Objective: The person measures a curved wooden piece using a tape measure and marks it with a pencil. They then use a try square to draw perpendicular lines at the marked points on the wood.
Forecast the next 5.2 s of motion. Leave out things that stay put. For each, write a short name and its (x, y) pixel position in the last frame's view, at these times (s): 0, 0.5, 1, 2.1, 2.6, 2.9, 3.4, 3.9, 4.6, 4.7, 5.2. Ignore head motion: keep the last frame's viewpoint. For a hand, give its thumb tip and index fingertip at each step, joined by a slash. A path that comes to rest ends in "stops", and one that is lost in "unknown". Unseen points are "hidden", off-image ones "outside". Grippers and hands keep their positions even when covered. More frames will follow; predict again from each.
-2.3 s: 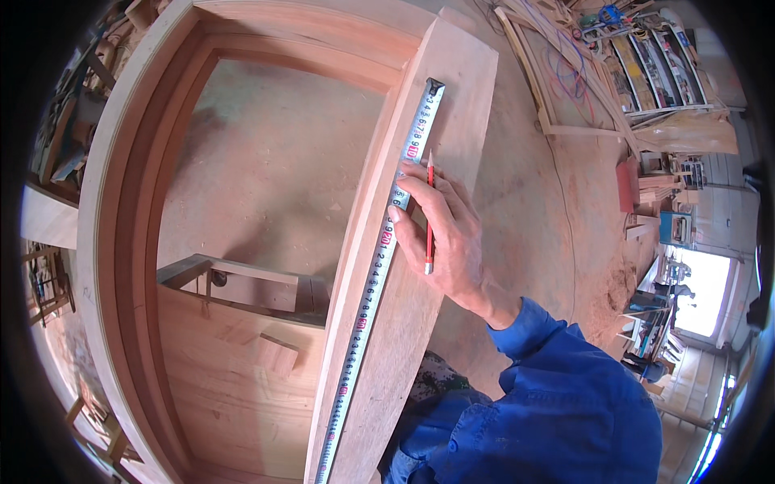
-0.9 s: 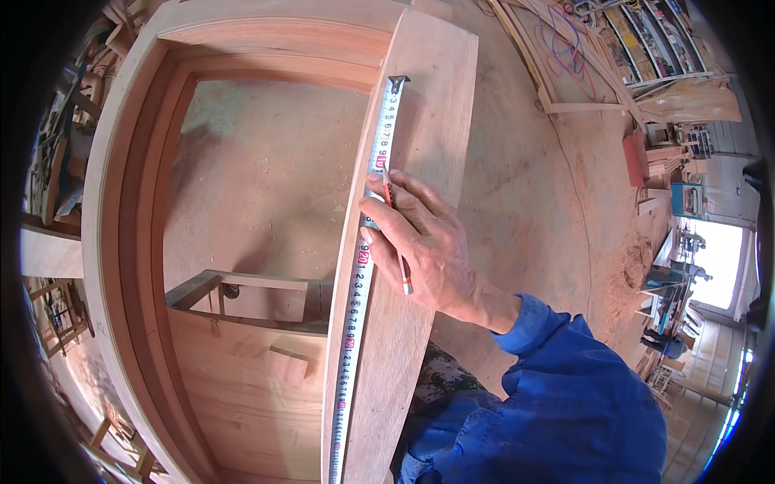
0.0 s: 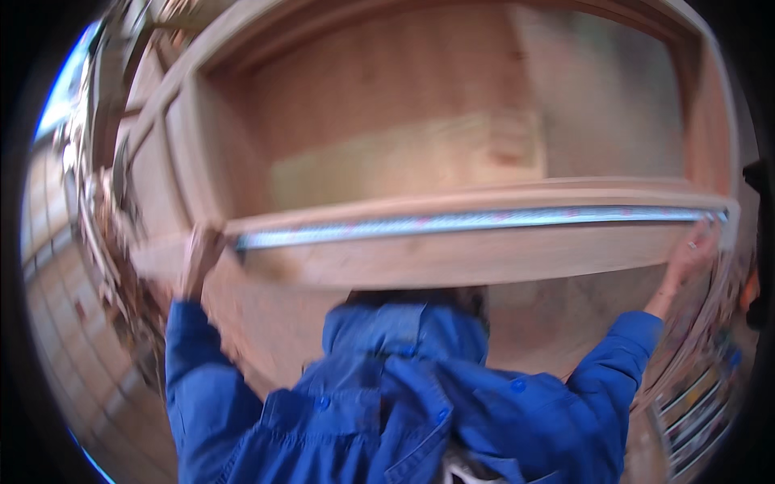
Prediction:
red and silver tape measure: (232, 242) (247, 244) (248, 242) (135, 275) (142, 265) (140, 267) (148, 253) (156, 249) (141, 260) stops
red pencil: (530, 255) (377, 267) (372, 272) (469, 273) (472, 266) (468, 263) (192, 280) (175, 274) (171, 274) (171, 275) (135, 266)
left hand: (229, 239)/(219, 240) (260, 229)/(246, 244) (257, 228)/(245, 240) (146, 265)/(145, 266) (149, 254)/(148, 255) (148, 254)/(146, 254) (150, 251)/(147, 252) (157, 252)/(155, 249) (143, 256)/(141, 260) stops
right hand: (700, 217)/(709, 209) (367, 255)/(349, 242) (364, 261)/(346, 243) (455, 253)/(458, 243) (460, 251)/(460, 235) (456, 244)/(456, 222) (193, 266)/(180, 257) (179, 270)/(171, 263) (176, 274)/(170, 266) (177, 274)/(170, 267) (136, 262)/(141, 253)

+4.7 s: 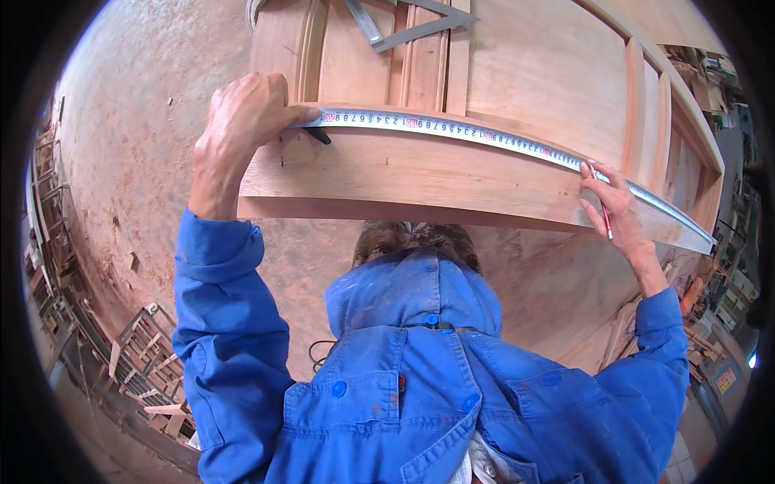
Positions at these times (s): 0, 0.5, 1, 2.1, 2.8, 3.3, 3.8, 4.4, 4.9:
red and silver tape measure: (303, 116) (305, 115) (317, 112) (321, 109) stops
red pencil: (601, 203) (581, 138) (462, 93) (455, 92) stops
left hand: (309, 111)/(269, 125) (316, 112)/(275, 122) (324, 108)/(284, 118) (324, 107)/(289, 120) stops
right hand: (590, 204)/(588, 187) (550, 124)/(526, 109) (414, 94)/(414, 100) (410, 98)/(411, 102) stops

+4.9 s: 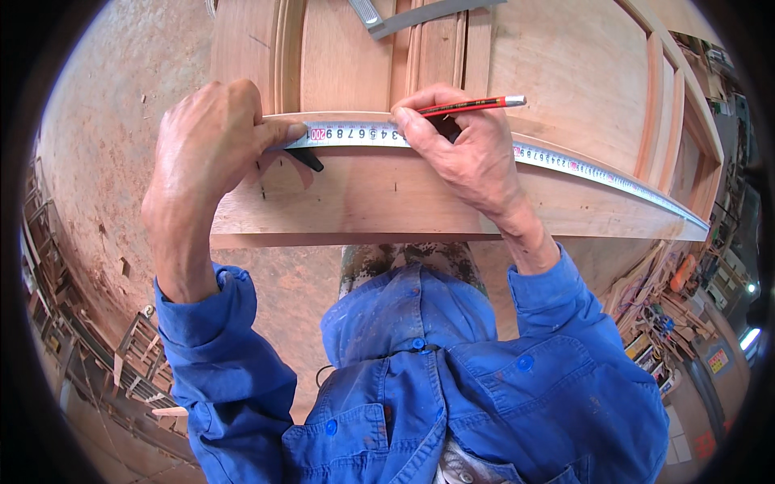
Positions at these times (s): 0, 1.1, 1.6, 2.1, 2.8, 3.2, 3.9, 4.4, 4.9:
red and silver tape measure: (288, 136) (261, 155) (378, 355) (437, 306) (596, 100) (614, 129) stops
red pencil: (460, 108) (543, 297) (589, 297) (614, 312) (624, 309) (623, 303) (578, 302) (633, 194) (550, 160)
metal triangular try square: (412, 8) (412, 8) (412, 8) (412, 8) (412, 8) (412, 8) (478, 145) (494, 148) (430, 187)
left hand: (296, 128)/(251, 149) (274, 146)/(226, 164) (359, 322)/(327, 321) (444, 314)/(419, 311) (590, 99)/(576, 90) (401, 12)/outside (576, 294)/(565, 251) (577, 330)/(619, 305) (492, 190)/(481, 136)
right hand: (399, 119)/(401, 117) (520, 278)/(505, 261) (602, 268)/(584, 257) (628, 287)/(610, 291) (632, 289)/(619, 281) (634, 287)/(619, 278) (524, 268)/(555, 228) (584, 173)/(569, 153) (503, 156)/(495, 136)

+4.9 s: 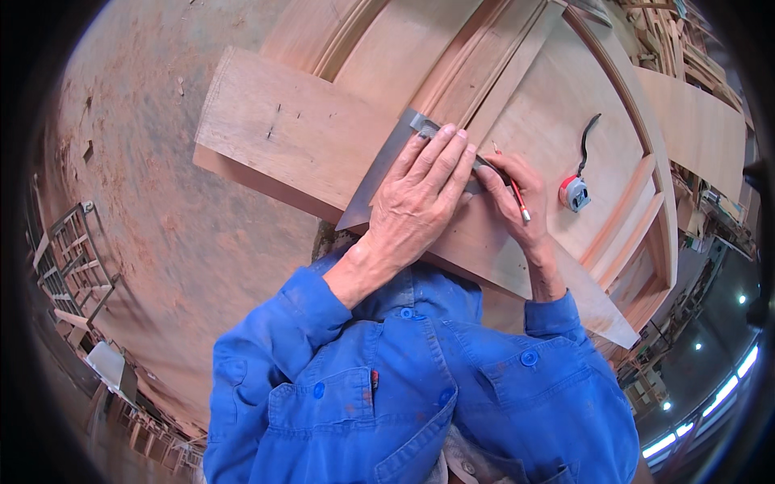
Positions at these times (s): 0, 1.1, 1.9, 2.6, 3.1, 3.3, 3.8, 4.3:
red pencil: (515, 190) (512, 191) (550, 179) (441, 94) (431, 98) (473, 68) (429, 104) (422, 105)
metal triangular try square: (409, 181) (411, 177) (423, 173) (411, 179) (413, 180) (424, 177) (412, 180) (408, 186)
right hand: (480, 174)/(480, 157) (483, 172)/(484, 157) (522, 150)/(530, 116) (409, 119)/(414, 116) (405, 122)/(410, 113) (428, 93)/(430, 87) (400, 135)/(408, 128) (394, 137)/(402, 130)

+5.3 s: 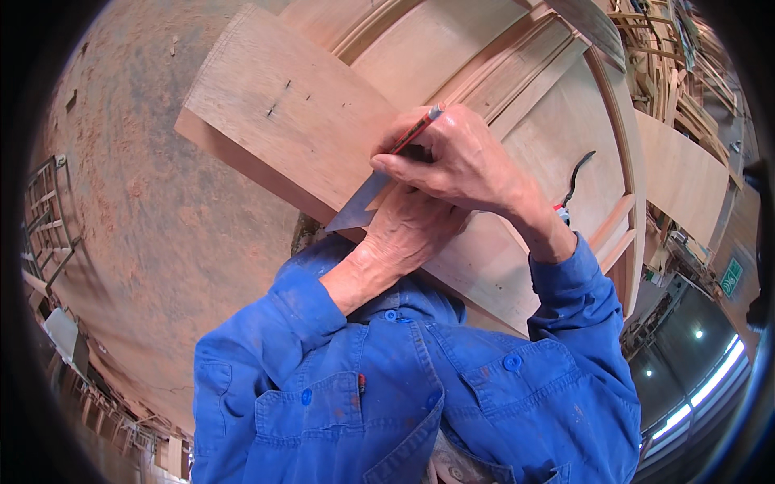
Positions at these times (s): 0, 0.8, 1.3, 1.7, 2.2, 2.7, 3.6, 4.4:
red pencil: (412, 136) (502, 212) (524, 397) (512, 323) (478, 277) (473, 260) stops
metal triangular try square: (387, 196) (403, 186) (544, 307) (415, 255) (396, 220) (390, 215) (396, 218) (396, 220)
left hand: (457, 208)/(463, 182) (465, 200)/(478, 162) (544, 374)/(563, 283) (382, 222)/(404, 243) (358, 223)/(366, 150) (346, 214)/(359, 151) (358, 218)/(371, 150) (357, 221)/(367, 153)
right hand: (385, 163)/(390, 151) (484, 182)/(482, 168) (504, 357)/(538, 356) (530, 301)/(524, 268) (474, 241)/(491, 230) (464, 232)/(475, 225) (471, 233)/(479, 226) (472, 234)/(480, 226)

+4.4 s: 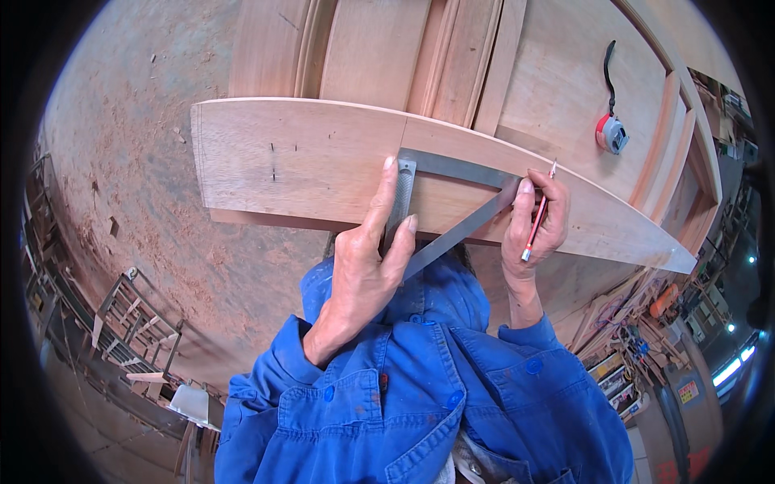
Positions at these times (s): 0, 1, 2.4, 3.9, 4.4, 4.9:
red pencil: (539, 213) (542, 213) (536, 169) (520, 164) (516, 164) (503, 157)
metal triangular try square: (443, 206) (441, 203) (429, 201) stops
left hand: (406, 224)/(384, 159) (404, 221)/(381, 157) (391, 216)/(371, 156) (390, 218)/(369, 158) (388, 216)/(369, 158) (390, 210)/(370, 153)
right hand: (527, 186)/(531, 175) (530, 187)/(533, 170) (490, 164)/(486, 157) (476, 163)/(475, 155) (475, 164)/(474, 155) (468, 159)/(470, 152)

